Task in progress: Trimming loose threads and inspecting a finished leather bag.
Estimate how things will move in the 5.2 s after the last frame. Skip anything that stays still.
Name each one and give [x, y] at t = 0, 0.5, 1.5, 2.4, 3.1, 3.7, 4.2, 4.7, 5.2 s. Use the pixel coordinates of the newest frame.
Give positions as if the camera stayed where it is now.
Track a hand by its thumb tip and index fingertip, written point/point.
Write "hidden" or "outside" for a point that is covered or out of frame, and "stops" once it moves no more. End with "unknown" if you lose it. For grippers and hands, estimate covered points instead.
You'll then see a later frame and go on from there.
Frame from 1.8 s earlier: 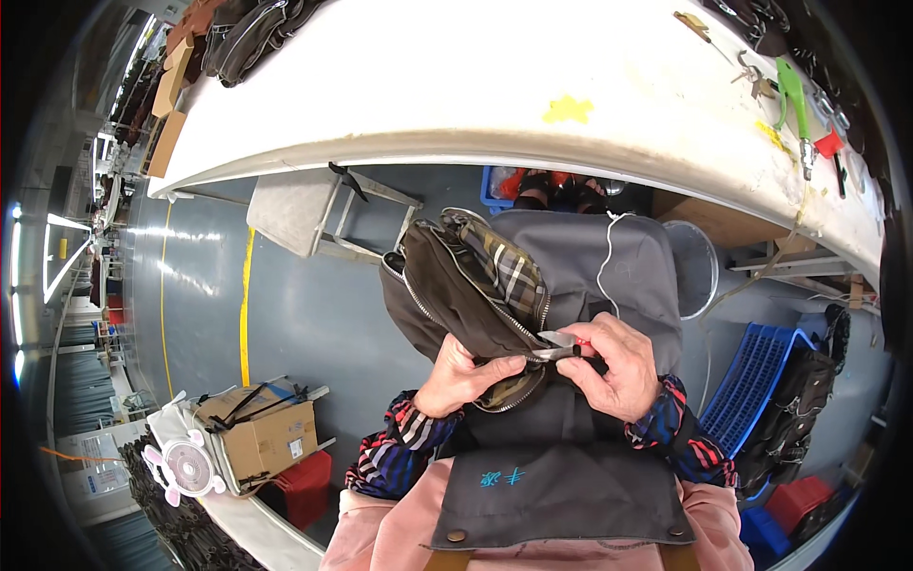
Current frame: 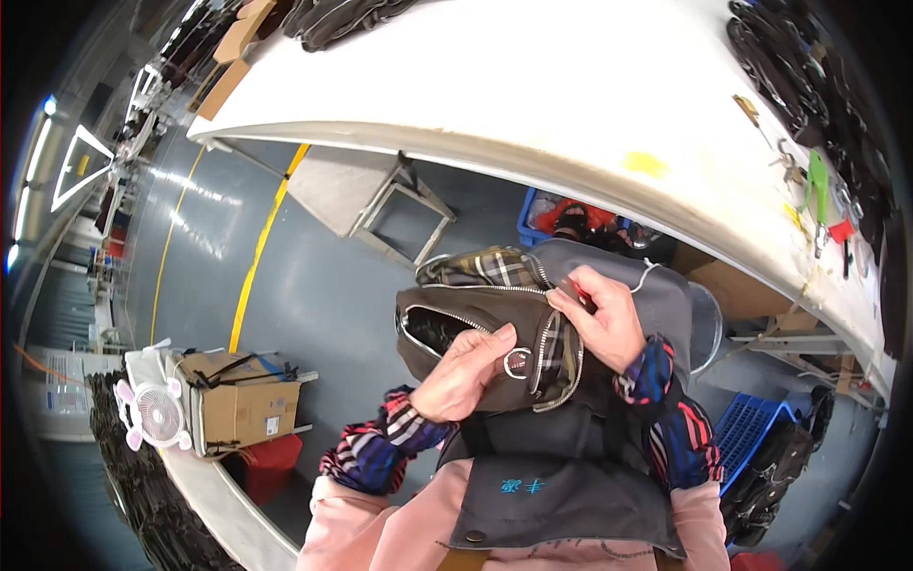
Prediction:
dark brown zippered bag with plaid lining: [485, 317] [516, 336] [509, 300] [512, 306] [509, 311] [510, 316] [506, 320] [515, 318] [519, 316]
red-handled thread snips: [585, 298] [616, 362] [626, 312] [617, 321] [616, 328] [616, 348] [623, 348] [622, 363] [617, 383]
left hand: [505, 321]/[522, 351] [485, 353]/[514, 360] [556, 299]/[568, 333] [561, 355]/[578, 346] [561, 359]/[577, 337] [510, 309]/[557, 307] [519, 332]/[559, 313] [507, 336]/[547, 315] [501, 319]/[548, 308]
right hand: [554, 295]/[572, 298] [585, 351]/[598, 351] [609, 315]/[598, 326] [600, 328]/[588, 346] [599, 337]/[587, 353] [597, 355]/[589, 361] [595, 361]/[599, 358] [590, 368]/[594, 361] [583, 384]/[588, 380]

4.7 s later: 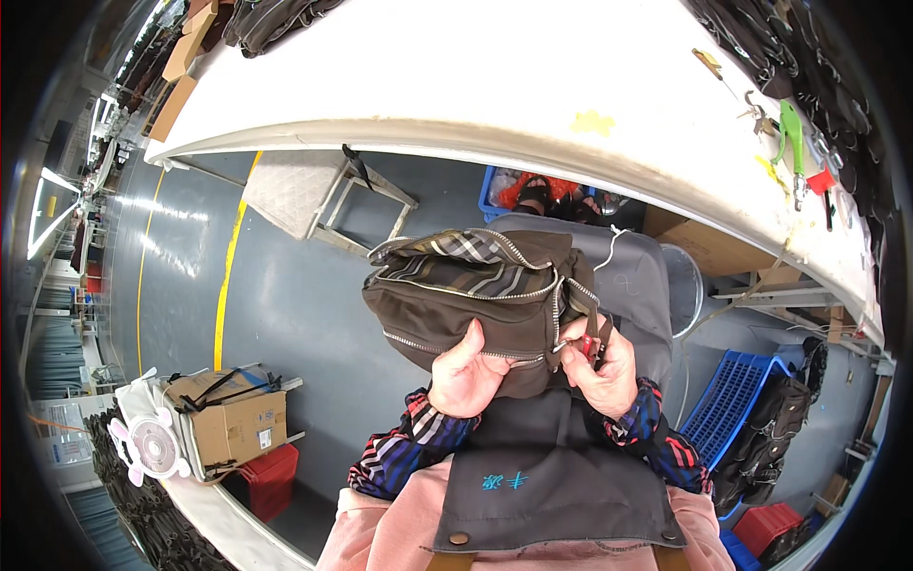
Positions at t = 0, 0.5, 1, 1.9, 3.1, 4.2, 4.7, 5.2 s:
dark brown zippered bag with plaid lining: [474, 304] [476, 301] [487, 290] [505, 280] stops
red-handled thread snips: [595, 340] [591, 363] [624, 321] [663, 342] [587, 378] [617, 360] [587, 375] [627, 350]
left hand: [466, 324]/[507, 296] [458, 307]/[508, 289] [553, 316]/[563, 303] [592, 308]/[597, 293] [578, 357]/[562, 368] [577, 355]/[569, 358] [568, 355]/[563, 360] [567, 350]/[563, 355]
right hand: [561, 349]/[564, 341] [554, 367]/[559, 363] [590, 339]/[591, 331] [638, 357]/[640, 327] [607, 385]/[604, 365] [618, 375]/[626, 352] [603, 385]/[605, 365] [614, 366]/[623, 344]

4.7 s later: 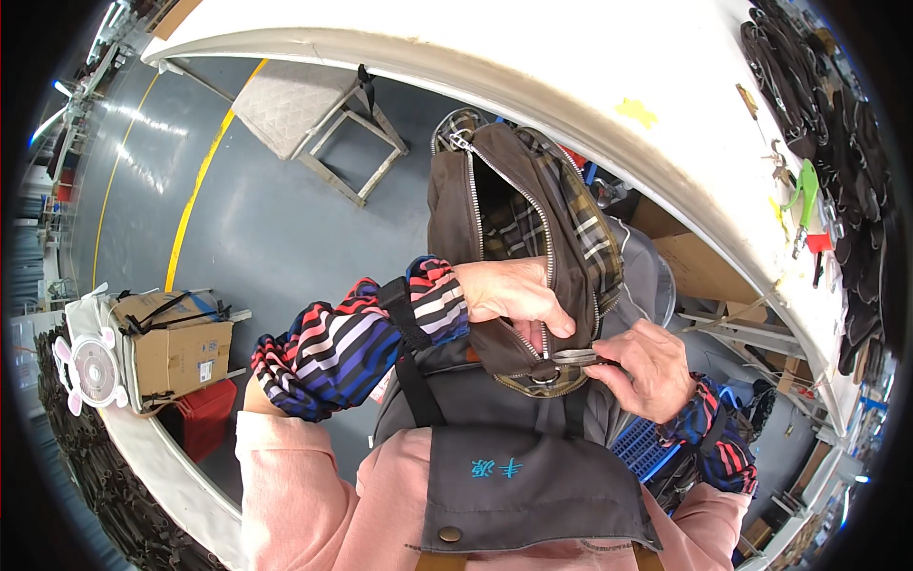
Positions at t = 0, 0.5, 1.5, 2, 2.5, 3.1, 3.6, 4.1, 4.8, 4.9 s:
dark brown zippered bag with plaid lining: [524, 246] [522, 243] [517, 207] [542, 184] [520, 194] [510, 160] [479, 276] [475, 280] [491, 262] [491, 262]
red-handled thread snips: [582, 357] [629, 340] [619, 277] [691, 222] [661, 130] [597, 196] [563, 233] [564, 258] [565, 291] [566, 290]
left hand: [569, 332]/[558, 337] [569, 327]/[559, 332] [563, 292]/[581, 257] [506, 244]/[511, 203] [425, 279]/[415, 222] [473, 218]/[519, 166] [455, 236]/[512, 197] [495, 253]/[506, 229] [544, 283]/[547, 254] [546, 285]/[548, 255]
right hand: [594, 371]/[604, 350] [612, 353]/[627, 333] [601, 266]/[614, 255] [665, 213]/[658, 214] [625, 147]/[608, 138] [554, 205]/[561, 191] [514, 258]/[516, 245] [581, 223]/[586, 229] [561, 298]/[577, 273] [560, 298]/[577, 274]

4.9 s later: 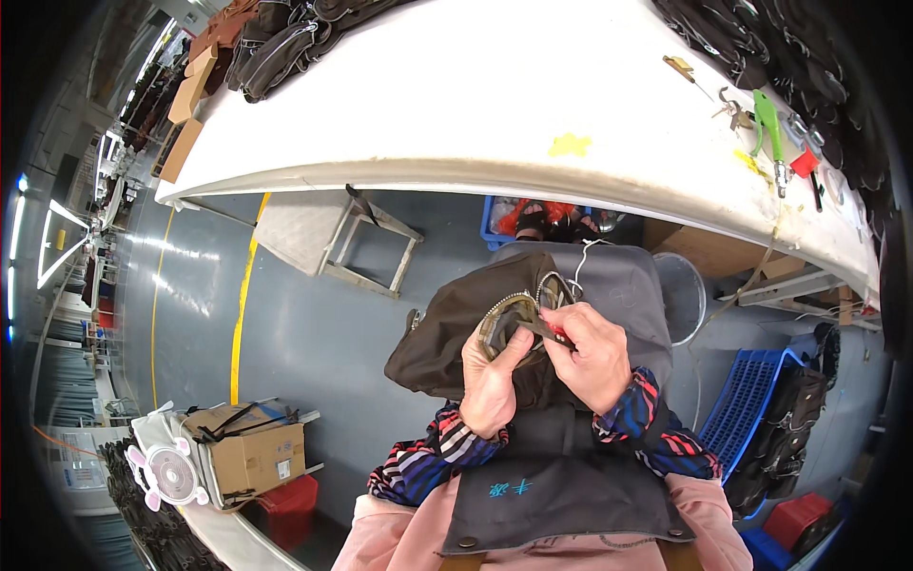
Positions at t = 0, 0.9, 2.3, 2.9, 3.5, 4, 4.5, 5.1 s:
dark brown zippered bag with plaid lining: [478, 325] [493, 320] [458, 295] [433, 301] [418, 290] [456, 316] [458, 333] [465, 351]
red-handled thread snips: [546, 330] [772, 203] [570, 280] [480, 409] [502, 278] [539, 272] [547, 338] [539, 325]
left hand: [529, 331]/[524, 305] [503, 314]/[505, 297] [424, 257]/[435, 240] [434, 362]/[422, 327] [362, 343]/[385, 305] [508, 423]/[515, 368] [488, 404]/[502, 391] [440, 449]/[468, 448]
right hand: [547, 337]/[549, 314] [762, 203]/[765, 211] [528, 284]/[553, 282] [458, 394]/[483, 387] [468, 292]/[477, 316] [502, 291]/[521, 284] [514, 351]/[523, 353] [511, 339]/[524, 354]

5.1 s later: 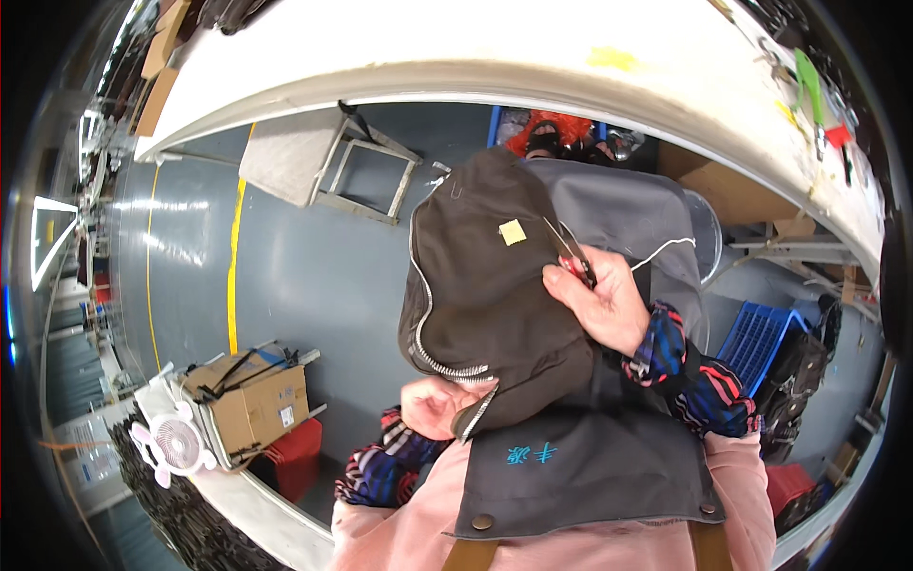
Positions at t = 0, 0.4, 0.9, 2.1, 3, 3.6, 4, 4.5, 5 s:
dark brown zippered bag with plaid lining: [492, 283] [536, 292] [531, 289] [433, 229] [498, 218] [504, 225] [466, 164] [450, 151] [366, 107]
red-handled thread snips: [572, 256] [604, 301] [551, 248] [594, 110] [747, 41] stops
left hand: [462, 398]/[491, 396] [480, 388]/[503, 377] [508, 359]/[536, 343] [467, 274]/[453, 214] [601, 336]/[596, 324] [430, 157]/[457, 153] [379, 141]/[402, 111] [363, 149]/[388, 116] [343, 148]/[355, 112]
right hand: [548, 271]/[562, 289] [593, 295]/[617, 317] [557, 263]/[573, 279] [537, 113]/[537, 137] [519, 284]/[528, 201] [513, 310]/[494, 276] [528, 231]/[537, 158] [557, 63]/[556, 60] [485, 113]/[499, 53]

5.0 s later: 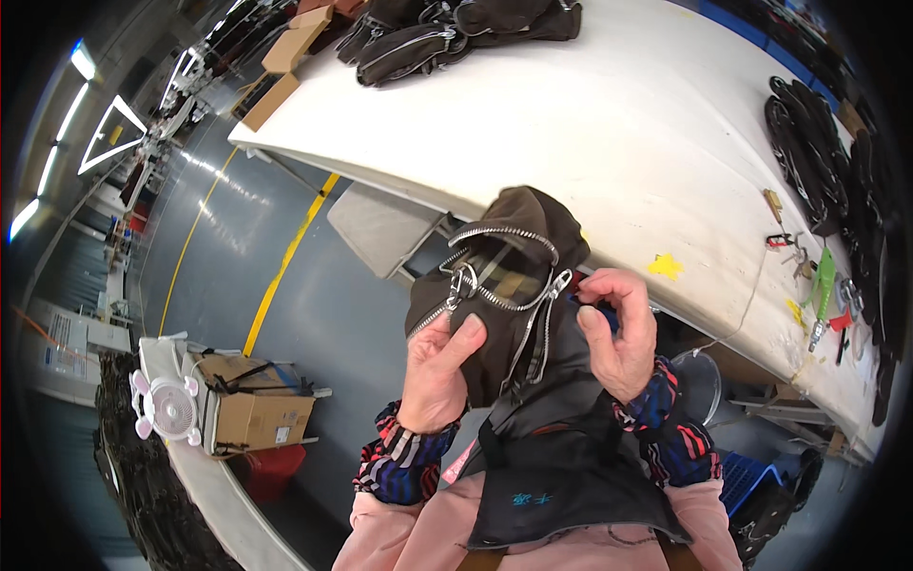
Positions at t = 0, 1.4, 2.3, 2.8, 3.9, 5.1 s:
dark brown zippered bag with plaid lining: [499, 293] [521, 381] [576, 401] [575, 408] [580, 403] [588, 391]
left hand: [479, 319]/[488, 288] [541, 358]/[552, 306] [602, 392]/[612, 383] [604, 396]/[607, 394] [588, 399]/[604, 383] [566, 361]/[566, 356]
right hand: [568, 320]/[591, 285] [576, 349]/[564, 330] [631, 376]/[635, 358] [624, 394]/[620, 376] [682, 317]/[669, 315] [637, 393]/[644, 364]

